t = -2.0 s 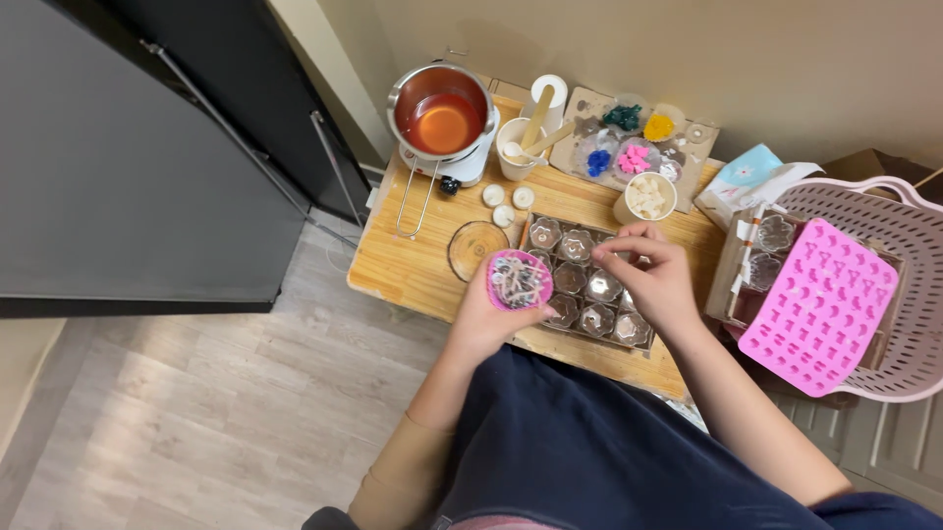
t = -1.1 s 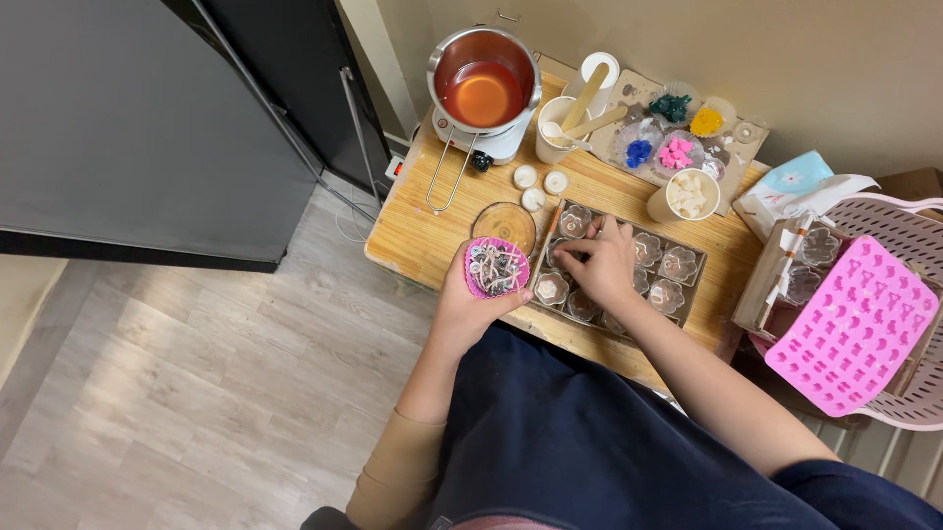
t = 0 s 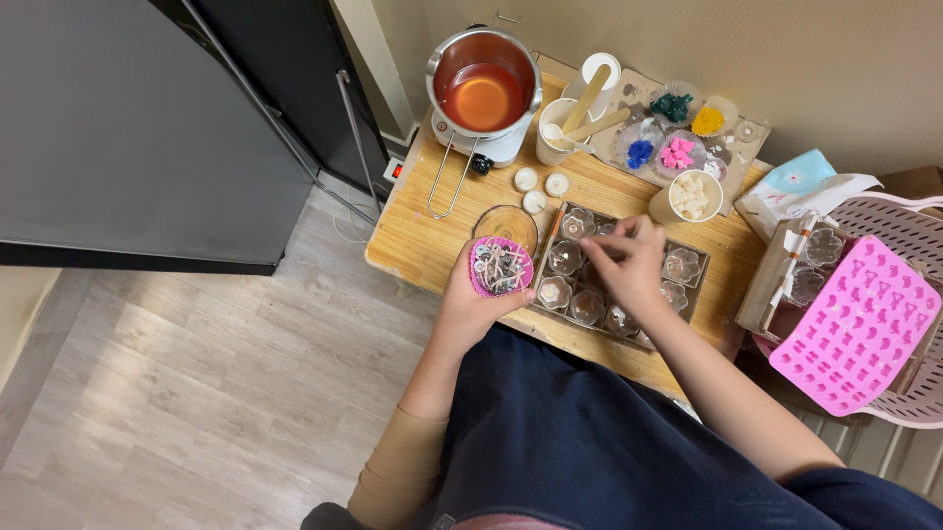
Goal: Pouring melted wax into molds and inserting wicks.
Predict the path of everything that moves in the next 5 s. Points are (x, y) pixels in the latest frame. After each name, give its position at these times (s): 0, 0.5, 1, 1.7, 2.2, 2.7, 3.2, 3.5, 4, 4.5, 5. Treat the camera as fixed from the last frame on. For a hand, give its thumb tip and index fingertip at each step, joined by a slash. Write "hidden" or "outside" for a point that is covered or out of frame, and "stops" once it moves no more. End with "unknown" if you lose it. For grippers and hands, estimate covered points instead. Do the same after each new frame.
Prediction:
pink silicone cup of wicks: (501, 268) (537, 274) (598, 296) (610, 298) (612, 299) (607, 293) (604, 297) (601, 294) (604, 292) (596, 291) (569, 281)
candle wick with metal tab: hidden hidden hidden (635, 291) (643, 297) (639, 296) (638, 300) (648, 297) (644, 288) (642, 289) (658, 279)
left hand: (531, 292)/(508, 246) (568, 309)/(546, 256) (626, 333)/(611, 271) (637, 342)/(621, 273) (640, 345)/(620, 269) (630, 309)/(623, 266) (598, 273)/(612, 266) (600, 271)/(609, 264) (609, 275)/(615, 266) (610, 296)/(606, 265) (579, 281)/(580, 259)
right hand: (584, 248)/(591, 242) (627, 258)/(626, 254) (618, 325)/(604, 301) (645, 299)/(651, 281) (651, 286)/(649, 274) (650, 299)/(658, 283) (655, 314)/(657, 296) (663, 306)/(663, 292) (653, 292)/(656, 281) (652, 292)/(655, 283) (665, 282)/(670, 276)

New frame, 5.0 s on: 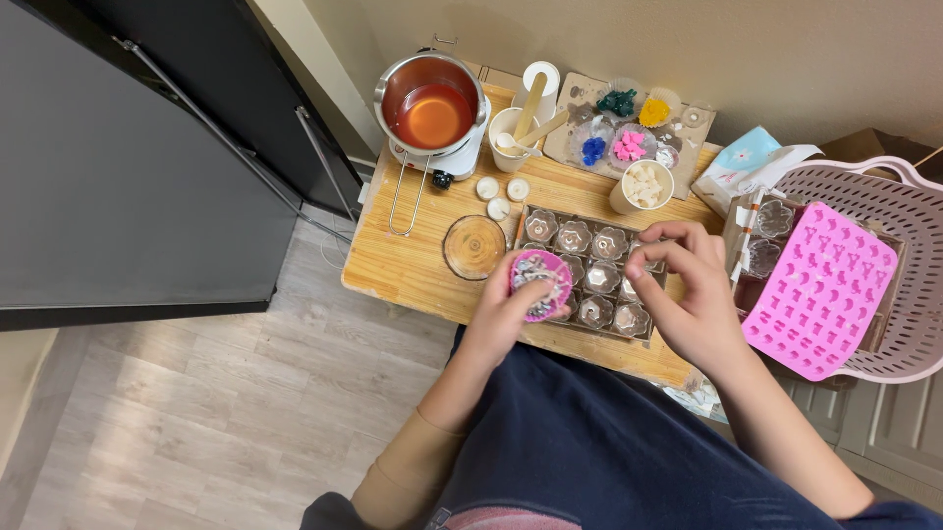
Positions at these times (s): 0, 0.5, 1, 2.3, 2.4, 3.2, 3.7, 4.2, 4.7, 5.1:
pink silicone cup of wicks: (539, 284) (504, 269) (502, 270) (502, 269) (505, 271) (565, 288) (575, 297) (583, 308) (583, 305) (580, 298)
candle wick with metal tab: (622, 272) (573, 271) (568, 274) stops
left hand: (549, 283)/(548, 261) (534, 306)/(502, 235) (538, 299)/(508, 251) (536, 298)/(508, 253) (538, 299)/(510, 252) (600, 326)/(576, 258) (606, 333)/(582, 267) (611, 341)/(589, 279) (619, 351)/(593, 280) (586, 296)/(588, 267)
right hand: (629, 275)/(633, 268) (582, 275)/(585, 268) (576, 280)/(580, 273) (578, 285)/(577, 277) (582, 282)/(582, 272) (581, 301)/(576, 280) (582, 325)/(582, 304) (574, 329)/(578, 303) (607, 305)/(609, 288) (608, 303)/(610, 285)

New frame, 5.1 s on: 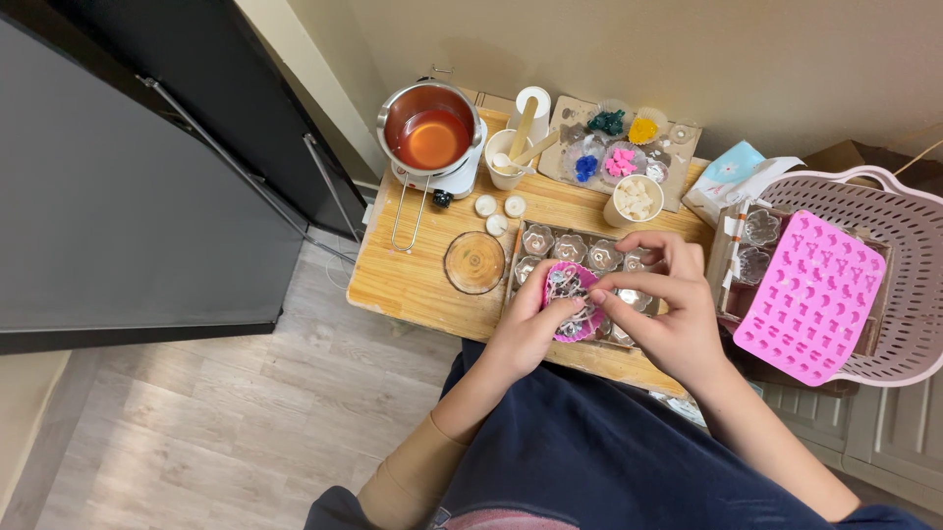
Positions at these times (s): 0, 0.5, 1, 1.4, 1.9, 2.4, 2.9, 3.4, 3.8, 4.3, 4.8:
pink silicone cup of wicks: (572, 302) (563, 296) (533, 291) (520, 288) (518, 287) (516, 287) (516, 287) (543, 283) (574, 286) (587, 287) (584, 280)
candle wick with metal tab: (585, 294) (598, 287) (619, 276) (596, 290) (593, 294) (592, 293) (592, 293) (595, 286) hidden hidden hidden
left hand: (577, 299)/(579, 272) (565, 279)/(574, 268) (520, 268)/(539, 262) (506, 267)/(526, 259) (506, 266)/(522, 257) (505, 266)/(521, 257) (508, 267)/(521, 259) (547, 284)/(545, 254) (604, 325)/(584, 260) (611, 325)/(598, 256) (599, 330)/(601, 265)
right hand: (597, 304)/(598, 287) (611, 295)/(612, 278) (631, 280)/(638, 272) (602, 293)/(604, 285) (597, 298)/(599, 290) (597, 298)/(598, 290) (595, 299)/(598, 291) (618, 273)/(623, 261) (608, 286)/(609, 265) (591, 297)/(585, 275) (611, 273)/(612, 267)

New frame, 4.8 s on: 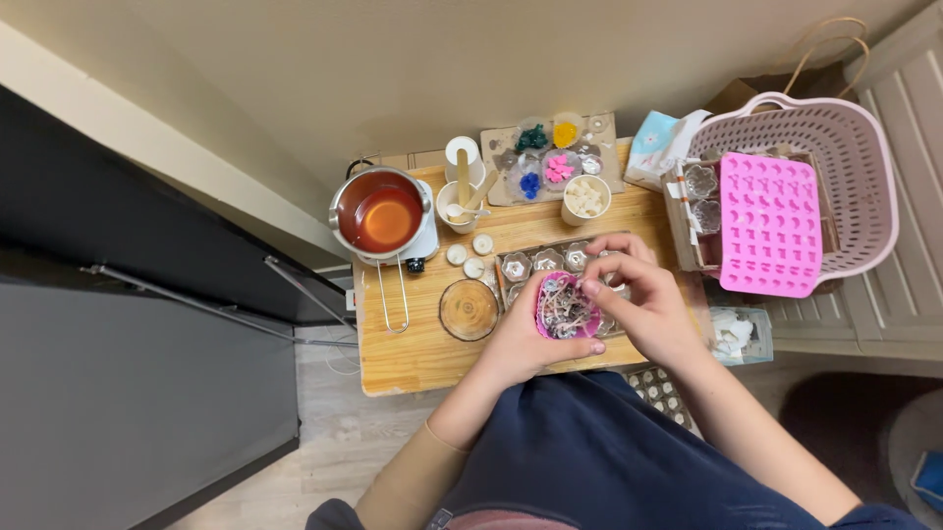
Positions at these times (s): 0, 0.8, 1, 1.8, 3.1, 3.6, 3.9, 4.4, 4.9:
candle wick with metal tab: (579, 286) (587, 289) (587, 285) (571, 284) (576, 295) (587, 269) (596, 273) (608, 288) (652, 284)
left hand: (598, 349)/(576, 284) (581, 292)/(591, 281) (583, 287)/(591, 283) (579, 294)/(589, 279) (587, 307)/(586, 291) (577, 276)/(586, 279) (580, 286)/(584, 283) (585, 296)/(580, 286) (571, 290)/(576, 291)
right hand: (587, 293)/(585, 287) (599, 296)/(594, 291) (595, 293)/(595, 284) (578, 294)/(582, 279) (588, 306)/(584, 297) (603, 273)/(593, 269) (604, 282)/(601, 278) (614, 293)/(620, 282) (661, 283)/(659, 284)

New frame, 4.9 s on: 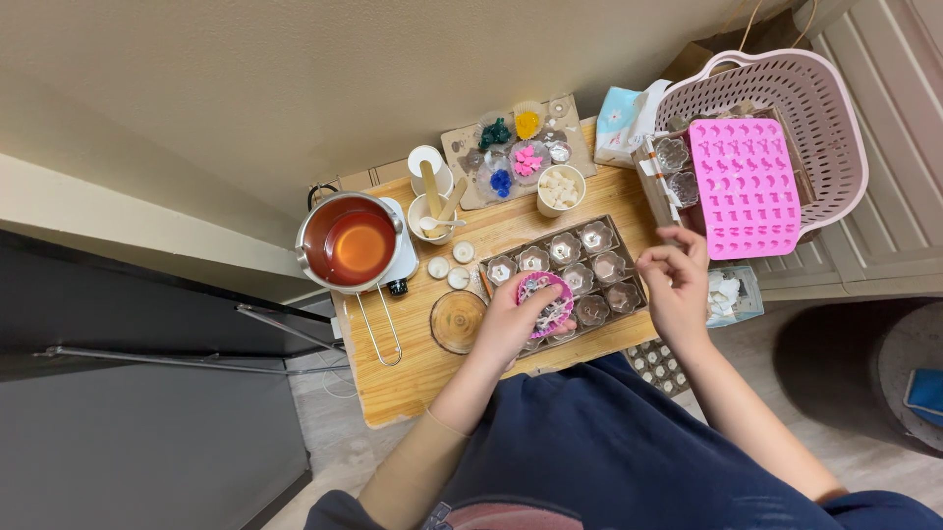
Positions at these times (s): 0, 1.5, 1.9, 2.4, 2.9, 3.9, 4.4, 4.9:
candle wick with metal tab: (635, 266) (611, 271) (611, 271) (609, 271) hidden hidden hidden hidden
left hand: (555, 288)/(560, 286) (549, 289)/(554, 289) (551, 289)/(556, 287) (551, 289)/(557, 287) (525, 264)/(556, 265) (526, 273)/(542, 256) (540, 290)/(537, 261) (537, 296)/(535, 262)
right hand: (644, 264)/(642, 265) (615, 275)/(619, 270) (613, 276)/(618, 270) (615, 277)/(620, 273) (596, 279)/(602, 263) (571, 294)/(573, 281) stops

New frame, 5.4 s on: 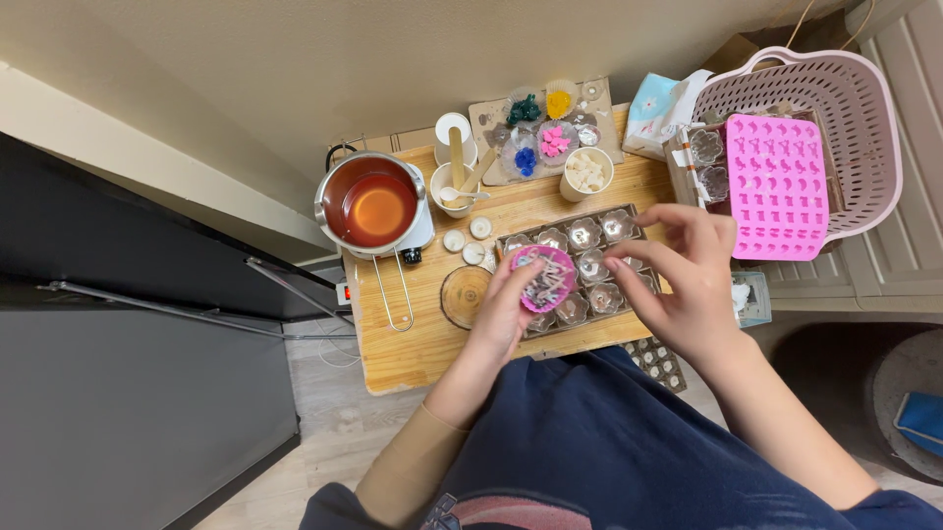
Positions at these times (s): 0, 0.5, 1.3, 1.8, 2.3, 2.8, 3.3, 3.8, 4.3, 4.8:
pink silicone cup of wicks: (542, 278) (497, 274) (486, 284) (488, 283) (499, 283) (527, 284) (533, 285) (534, 284) (536, 289) (509, 283)
candle wick with metal tab: (600, 261) (536, 310) stops
candle wick with metal tab: hidden hidden hidden hidden hidden hidden hidden (547, 304) (557, 283) (584, 276)
left hand: (537, 262)/(544, 249) (483, 258)/(497, 248) (472, 270)/(482, 257) (474, 268)/(485, 256) (478, 264)/(496, 253) (482, 266)/(520, 249) (489, 266)/(529, 249) (493, 264)/(531, 250) (496, 267)/(532, 255) (465, 258)/(518, 252)
right hand: (610, 263)/(615, 256) (548, 316)/(548, 308) (537, 312)/(537, 302) (544, 308)/(543, 297) (557, 291)/(558, 279) (554, 286)/(551, 270) (552, 320)/(565, 292) (558, 314)/(566, 299) (572, 291)/(571, 275) (598, 286)/(600, 273)

